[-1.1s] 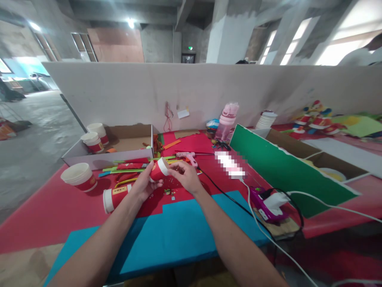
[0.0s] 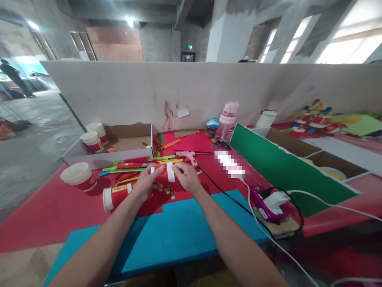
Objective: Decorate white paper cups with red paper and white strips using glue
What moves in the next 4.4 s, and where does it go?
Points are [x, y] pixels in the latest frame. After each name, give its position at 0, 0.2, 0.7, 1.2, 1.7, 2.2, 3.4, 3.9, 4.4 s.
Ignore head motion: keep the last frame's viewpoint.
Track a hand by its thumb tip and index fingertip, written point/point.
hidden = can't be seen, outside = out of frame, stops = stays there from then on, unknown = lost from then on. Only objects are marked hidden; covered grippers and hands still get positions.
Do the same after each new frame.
red and white paper cup: [165, 173] [166, 175] [161, 170] [163, 171] [160, 168] [160, 165] [158, 165] [166, 161] [160, 169]
left hand: [165, 167]/[162, 167] [166, 168]/[164, 169] [160, 163]/[158, 167] [161, 164]/[161, 169] [160, 164]/[158, 164] [159, 164]/[156, 161] [160, 165]/[155, 160] [167, 165]/[163, 162] [165, 172]/[161, 158]
right hand: [173, 166]/[177, 175] [173, 168]/[177, 177] [171, 167]/[170, 172] [175, 165]/[174, 170] [170, 168]/[172, 170] [171, 166]/[172, 166] [172, 166]/[172, 166] [176, 162]/[177, 161] [169, 168]/[170, 171]

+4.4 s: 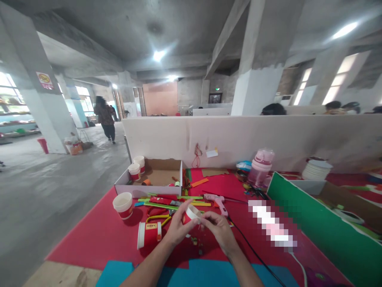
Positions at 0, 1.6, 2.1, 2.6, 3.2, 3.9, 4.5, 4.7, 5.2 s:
red and white paper cup: [192, 215] [201, 222] [202, 221] [203, 222] [203, 219] [201, 222] stops
left hand: [196, 220]/[192, 202] [196, 224]/[199, 228] [194, 222]/[198, 227] [193, 223]/[197, 228] [195, 221]/[197, 220] [195, 222]/[198, 227] stops
right hand: [201, 217]/[201, 220] [196, 230]/[198, 218] [200, 227]/[202, 218] [200, 227]/[202, 219] [199, 226]/[202, 212] [197, 228]/[202, 216] [200, 232]/[201, 218] stops

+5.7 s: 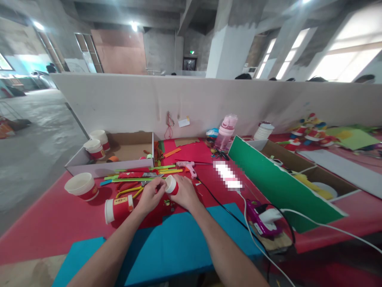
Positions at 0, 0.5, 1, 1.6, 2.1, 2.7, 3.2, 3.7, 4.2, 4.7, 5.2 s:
red and white paper cup: [172, 186] [176, 178] [173, 181] [174, 180] [177, 177] [174, 182] [171, 190] [169, 193] [167, 198] stops
left hand: [164, 184]/[164, 187] [159, 178]/[159, 185] [164, 181]/[162, 186] [164, 181]/[163, 185] [163, 182]/[161, 190] [163, 182]/[164, 178] [161, 180]/[161, 186] [161, 181]/[161, 184] [164, 183]/[166, 183] [162, 185]/[164, 182] [161, 186]/[161, 187]
right hand: [170, 193]/[171, 180] [172, 185]/[178, 168] [171, 185]/[172, 170] [172, 185]/[173, 169] [169, 182]/[177, 167] [167, 187]/[172, 175] [172, 180]/[170, 175] [172, 181]/[175, 184] [170, 183]/[168, 186] stops

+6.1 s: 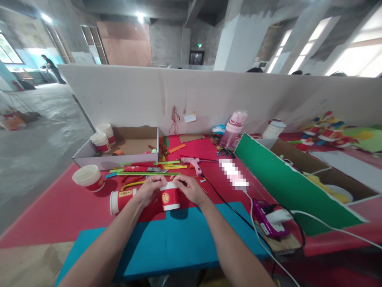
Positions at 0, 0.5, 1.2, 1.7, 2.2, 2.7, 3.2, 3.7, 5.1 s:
red and white paper cup: [169, 196] [170, 199] [170, 194] [166, 192] [164, 193] [166, 194] [167, 195] [165, 195] [161, 195]
left hand: [168, 184]/[166, 185] [171, 184]/[167, 187] [170, 179]/[167, 181] [167, 176]/[164, 180] [163, 175]/[161, 179] [169, 178]/[166, 183] [169, 179]/[167, 183] [168, 177]/[165, 181] [166, 176]/[161, 180]

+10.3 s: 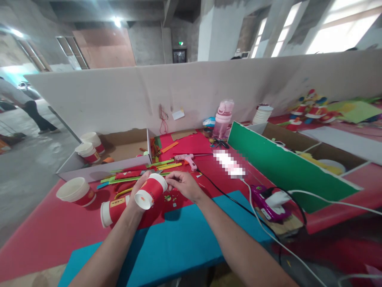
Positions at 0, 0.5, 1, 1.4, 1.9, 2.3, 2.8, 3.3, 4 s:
red and white paper cup: [151, 191] [152, 191] [150, 189] [164, 188] [166, 192] [164, 192] [168, 190] [164, 191] [172, 192]
left hand: [150, 174]/[149, 177] [149, 172]/[149, 178] [149, 174]/[151, 176] [157, 176]/[156, 178] [166, 185]/[165, 185] [164, 182]/[163, 183] [165, 181]/[162, 176] [158, 176]/[159, 176] [163, 181]/[164, 181]

